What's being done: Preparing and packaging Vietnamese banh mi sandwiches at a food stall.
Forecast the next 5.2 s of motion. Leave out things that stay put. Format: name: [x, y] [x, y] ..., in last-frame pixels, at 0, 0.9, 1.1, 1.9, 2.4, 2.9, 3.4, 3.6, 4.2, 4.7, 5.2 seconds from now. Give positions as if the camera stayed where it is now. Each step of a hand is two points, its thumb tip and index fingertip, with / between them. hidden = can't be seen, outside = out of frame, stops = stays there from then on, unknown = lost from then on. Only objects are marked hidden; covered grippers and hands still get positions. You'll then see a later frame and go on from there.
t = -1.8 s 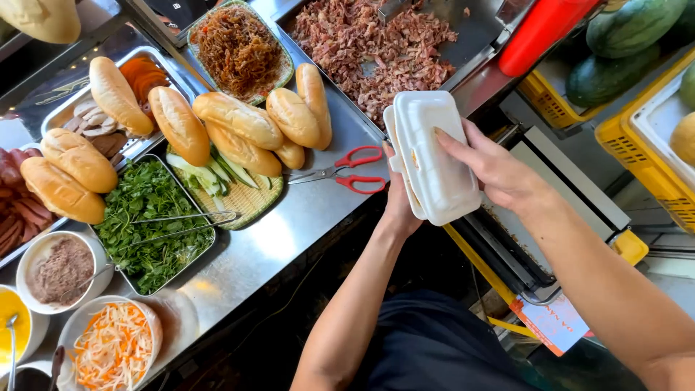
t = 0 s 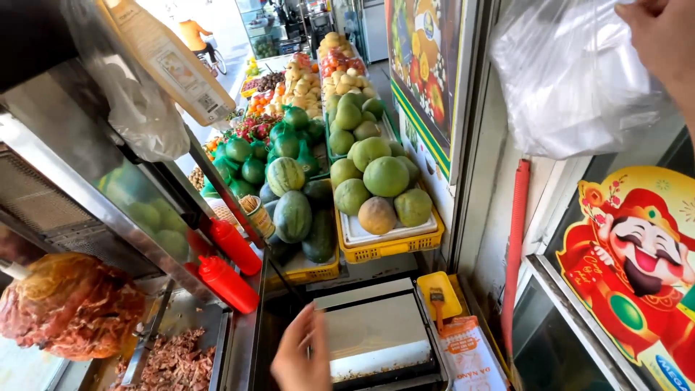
translucent plastic carrier bag: [581, 76] [582, 75] [516, 114] outside outside outside outside outside outside outside outside
left hand: [345, 304]/[334, 289] [647, 58]/[642, 42] [483, 105]/[481, 98] outside outside outside outside outside outside unknown
right hand: [623, 8]/[631, 13] outside [507, 136]/[495, 144] outside outside outside outside outside outside outside outside

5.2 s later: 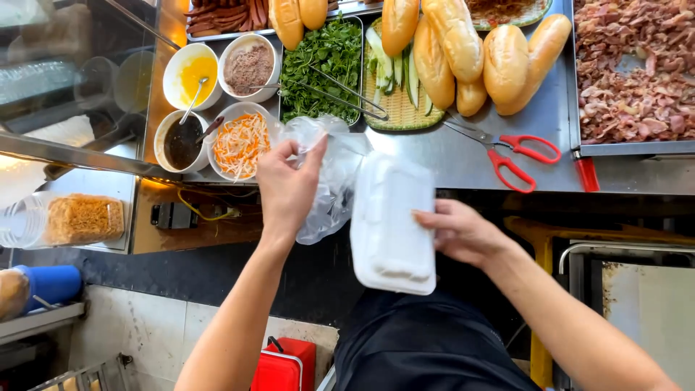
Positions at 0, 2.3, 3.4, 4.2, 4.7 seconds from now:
white foam takeaway box: [394, 223] hidden [412, 163] stops
translucent plastic carrier bag: [324, 182] hidden [418, 160] [432, 163] [454, 150]
left hand: [322, 143]/[313, 162] outside/[664, 5] [381, 128]/[389, 121] [395, 102]/[403, 89] [409, 109]/[410, 84]

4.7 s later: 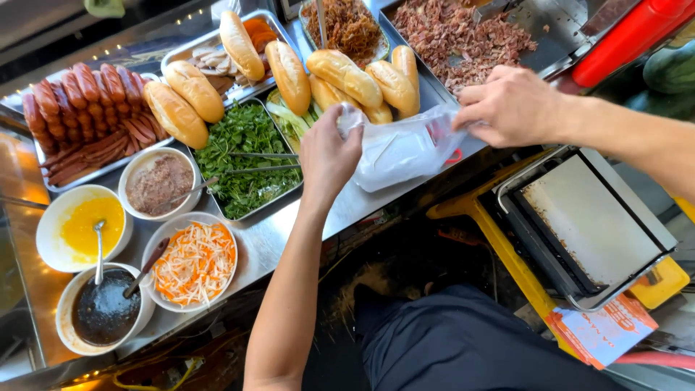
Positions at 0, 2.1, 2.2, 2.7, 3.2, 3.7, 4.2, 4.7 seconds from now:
red-handled scissors: [450, 154] [450, 154] [450, 154] [422, 167] [451, 212] [412, 218] [422, 219] [467, 176]
golden baguette roll: [344, 77] [335, 79] [336, 86] [301, 155] [311, 153] [344, 161] [372, 167] [432, 167]
left hand: [363, 128]/[351, 114] [358, 67]/[309, 60] [360, 84]/[311, 66] [287, 149]/[262, 142] [290, 149]/[299, 131] [314, 146]/[316, 139] [354, 154]/[350, 138] [415, 118]/[426, 118]
right hand: [467, 120]/[462, 119] outside [391, 7]/[391, 13] [452, 181]/[434, 150] [469, 210]/[443, 222] [415, 224]/[412, 236] [430, 213]/[412, 227] [452, 176]/[464, 152]

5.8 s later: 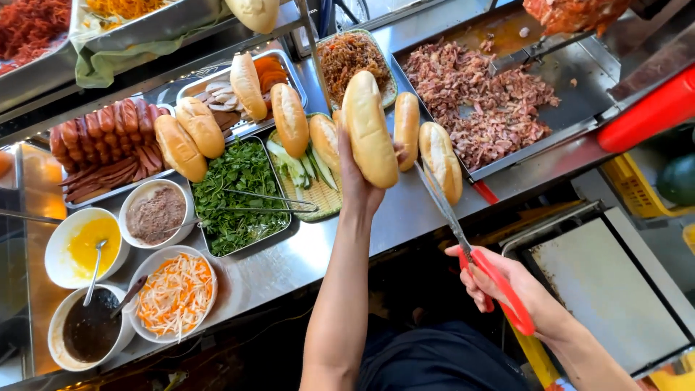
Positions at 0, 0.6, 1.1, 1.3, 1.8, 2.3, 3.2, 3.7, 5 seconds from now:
red-handled scissors: [468, 250] [423, 259] [410, 256] [410, 256] [457, 221] [499, 210] [410, 246] [388, 250] [407, 196]
golden baguette roll: [369, 128] [384, 176] [368, 193] [374, 193] [424, 193] [467, 189] [404, 153] stops
golden baguette roll: [406, 128] [406, 128] [406, 128] [406, 128] [406, 128] [408, 116] [349, 170] [345, 192] [352, 233]
left hand: [348, 132]/[380, 118] [354, 171]/[372, 162] [342, 196]/[363, 188] [355, 200]/[365, 183] [413, 188]/[417, 174] [421, 119]/[394, 111] [321, 166]/[322, 159] [318, 194]/[326, 177] [342, 249]/[339, 239]
right hand: [472, 271]/[447, 253] [421, 267]/[417, 280] [414, 261]/[401, 273] [412, 257]/[403, 278] [437, 242]/[452, 212] [469, 212]/[481, 190] [421, 255]/[407, 255] [397, 250]/[385, 262] [342, 233]/[345, 195]

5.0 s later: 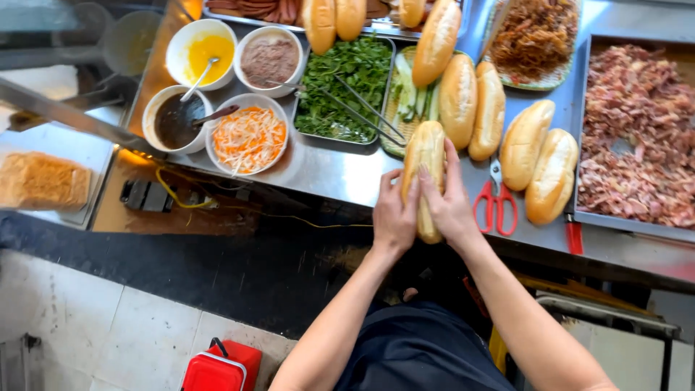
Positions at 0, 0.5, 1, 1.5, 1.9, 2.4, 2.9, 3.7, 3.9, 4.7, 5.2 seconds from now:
golden baguette roll: [425, 179] [275, 179] [205, 145] [122, 142] [118, 138] [126, 127] [136, 92] [132, 75] [146, 80] [173, 77] [193, 60]
metal butter spoon: [200, 79] [200, 79] [200, 79] [200, 79] [228, 49] [242, 73] [213, 90] [224, 71] [214, 66] stops
metal pate spoon: [293, 87] [293, 87] [293, 87] [293, 87] [293, 87] [293, 87] [293, 87] [293, 87] [293, 87] [269, 67] [256, 42]
left hand: [412, 183]/[412, 174] [243, 195]/[247, 173] [185, 169]/[167, 135] [152, 159]/[101, 149] [141, 153]/[95, 140] [150, 145]/[101, 125] [165, 123]/[103, 90] [172, 107]/[99, 75] [180, 112]/[113, 77] [200, 110]/[143, 73] [213, 94]/[162, 48]
right hand: [423, 169]/[449, 139] [293, 164]/[289, 134] [212, 137]/[205, 95] [158, 83]/[145, 70] [178, 44]/[178, 40] [201, 56]/[201, 62] [176, 95]/[163, 90] [197, 71]/[184, 66] [201, 71]/[196, 53] [262, 62]/[259, 64] [255, 37]/[250, 36]

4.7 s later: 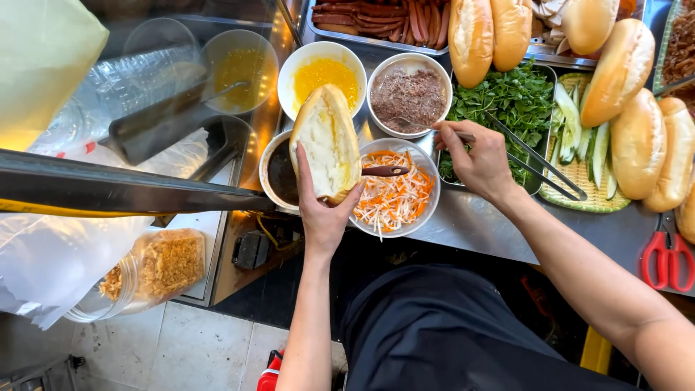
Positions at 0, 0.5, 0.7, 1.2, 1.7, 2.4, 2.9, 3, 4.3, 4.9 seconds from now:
golden baguette roll: [326, 143] [358, 127] [362, 107] [359, 127] [392, 142] outside outside outside outside outside
metal pate spoon: [432, 128] [445, 113] [416, 151] [439, 56] [447, 125] hidden hidden hidden hidden hidden
left hand: [366, 188]/[300, 144] [387, 172]/[332, 117] [395, 158]/[330, 98] [384, 189]/[329, 134] [419, 208]/[358, 147] outside outside outside outside outside
right hand: [442, 131]/[432, 130] [465, 115]/[452, 109] [433, 171]/[424, 161] [458, 46]/[443, 49] [457, 157]/[460, 128] outside outside outside outside outside

